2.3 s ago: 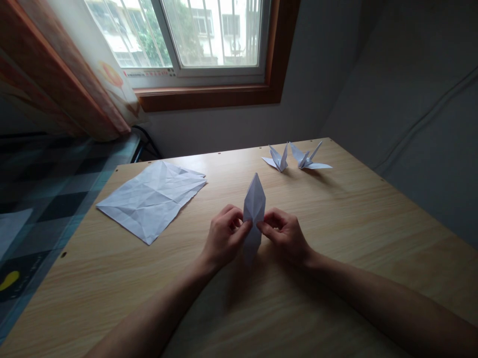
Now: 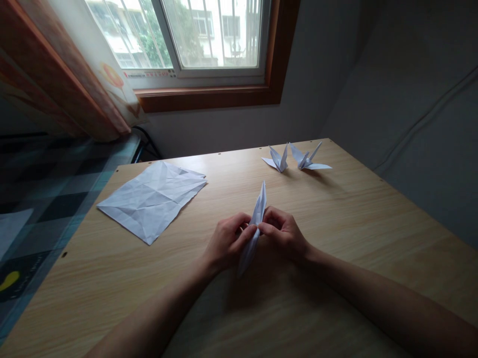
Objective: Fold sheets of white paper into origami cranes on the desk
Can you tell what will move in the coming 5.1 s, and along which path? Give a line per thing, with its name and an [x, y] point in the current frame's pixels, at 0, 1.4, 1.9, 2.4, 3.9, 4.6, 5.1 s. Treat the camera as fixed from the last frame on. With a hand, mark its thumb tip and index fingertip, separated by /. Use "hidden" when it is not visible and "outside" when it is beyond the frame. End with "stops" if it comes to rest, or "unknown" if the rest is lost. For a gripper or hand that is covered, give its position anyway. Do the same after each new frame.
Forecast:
white paper crane: [255, 224] [257, 227] [256, 224] [253, 216] [244, 212] [254, 228] [247, 228]
left hand: [256, 226]/[254, 232] [259, 232]/[253, 230] [262, 236]/[255, 230] [251, 219]/[252, 220] [254, 224]/[248, 214] [254, 223]/[249, 221] [243, 213]/[233, 204]
right hand: [259, 226]/[267, 230] [264, 228]/[260, 220] [255, 228]/[258, 218] [256, 228]/[260, 219] [258, 226]/[259, 221] [257, 222]/[258, 219] [254, 230]/[252, 230]

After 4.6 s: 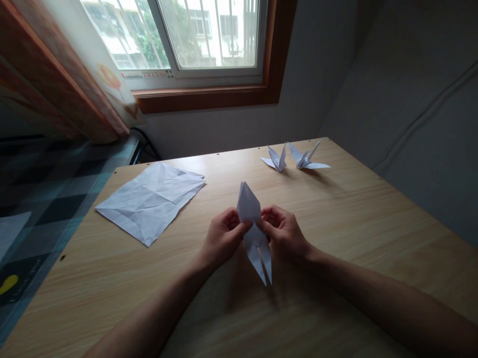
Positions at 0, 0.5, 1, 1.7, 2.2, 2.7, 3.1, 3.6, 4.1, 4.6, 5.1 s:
white paper crane: [253, 229] [246, 229] [253, 219] [263, 205] [249, 234] [253, 227] [254, 225] [255, 226] [256, 223] stops
left hand: [253, 224]/[248, 221] [241, 214]/[232, 205] unknown
right hand: [255, 223]/[256, 220] [253, 230]/[251, 230] [252, 233]/[245, 220] [268, 205]/[277, 200] [254, 229]/[258, 219] [258, 224]/[262, 217] [266, 222]/[259, 215] [267, 227]/[259, 216] [266, 223]/[260, 212] [257, 227]/[258, 223] [257, 225]/[259, 213]

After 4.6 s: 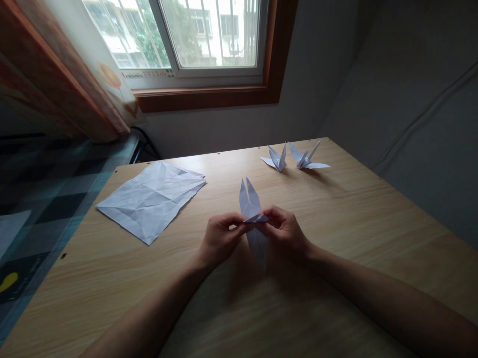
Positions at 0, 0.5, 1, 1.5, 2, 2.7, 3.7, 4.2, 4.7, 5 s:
white paper crane: [254, 221] [253, 220] [255, 219] [260, 219] [243, 209] [250, 222] [254, 207] [254, 207] [252, 215] [252, 214]
left hand: [253, 225]/[252, 227] [254, 226]/[248, 229] [254, 225]/[241, 227] [255, 226]/[254, 221] [246, 219]/[249, 218] [248, 220]/[248, 220] [255, 226]/[252, 229] [252, 223]/[253, 231] [248, 220]/[245, 229] [249, 220]/[246, 228]
right hand: [257, 226]/[258, 222] [257, 224]/[260, 212] [257, 222]/[260, 221] [260, 216]/[270, 221] [256, 236]/[249, 224] [259, 230]/[251, 228] [257, 227]/[259, 227] [259, 224]/[263, 210] [259, 231]/[259, 206] [255, 227]/[253, 217]

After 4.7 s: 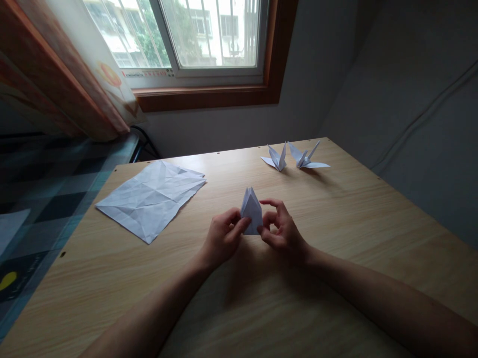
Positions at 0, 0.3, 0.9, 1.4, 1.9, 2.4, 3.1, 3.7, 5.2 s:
white paper crane: [252, 214] [252, 213] [256, 208] [254, 215] [254, 222] [254, 223] [249, 220] [250, 220] [252, 224]
left hand: [248, 219]/[244, 228] [249, 219]/[246, 227] [248, 217]/[240, 209] [252, 225]/[243, 215] [254, 227]/[246, 219] [255, 226]/[246, 220] [249, 219]/[242, 218] [249, 222]/[243, 221] [259, 236]/[247, 236]
right hand: [259, 230]/[259, 205] [254, 226]/[253, 216] [257, 218]/[258, 211] [268, 213]/[264, 200] [268, 216]/[267, 205] [269, 216]/[266, 210] [261, 217]/[265, 217] [259, 217]/[267, 216] [259, 226]/[256, 234]

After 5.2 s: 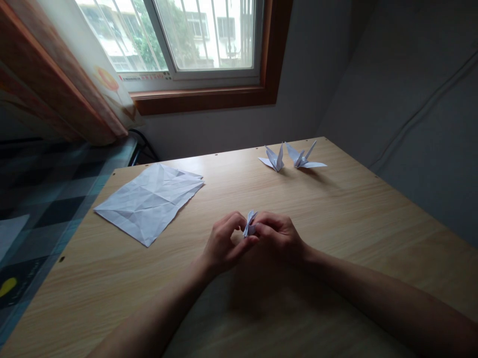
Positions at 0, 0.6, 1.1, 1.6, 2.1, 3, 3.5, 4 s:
white paper crane: [249, 225] [253, 226] [250, 232] [252, 233] [249, 205] [256, 220] [249, 216] [254, 216]
left hand: [256, 237]/[245, 237] [255, 232]/[247, 232] [248, 229]/[246, 238] [246, 231]/[246, 238] [216, 205]/[214, 213] [251, 226]/[252, 224] [247, 219]/[247, 218] [262, 241]/[250, 220]
right hand: [256, 227]/[254, 235] [258, 221]/[260, 227] [253, 240]/[255, 244] [258, 230]/[260, 238] [281, 195]/[284, 205] [263, 212]/[266, 224] [256, 220]/[259, 205] [255, 220]/[262, 215]

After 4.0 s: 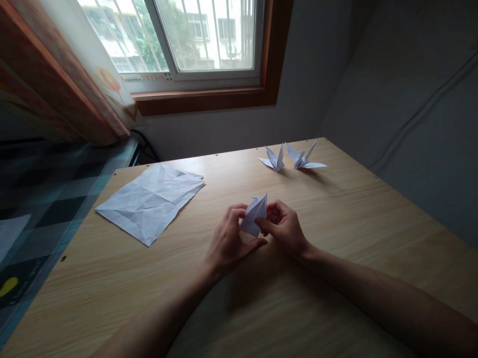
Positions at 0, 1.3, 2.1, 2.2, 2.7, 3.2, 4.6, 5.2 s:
white paper crane: [254, 216] [251, 214] [247, 230] [247, 233] [251, 237] [250, 233] [255, 200] [257, 206]
left hand: [262, 241]/[250, 220] [250, 220]/[244, 233] [236, 219]/[240, 234] [240, 223]/[241, 235] [254, 238]/[248, 243] [252, 233]/[245, 241] [227, 202]/[217, 203] [242, 219]/[231, 207]
right hand: [255, 220]/[263, 215] [261, 228]/[261, 235] [255, 248]/[253, 236] [253, 252]/[255, 232] [257, 232]/[267, 240] [251, 233]/[259, 237] [287, 192]/[291, 195] [281, 195]/[287, 197]

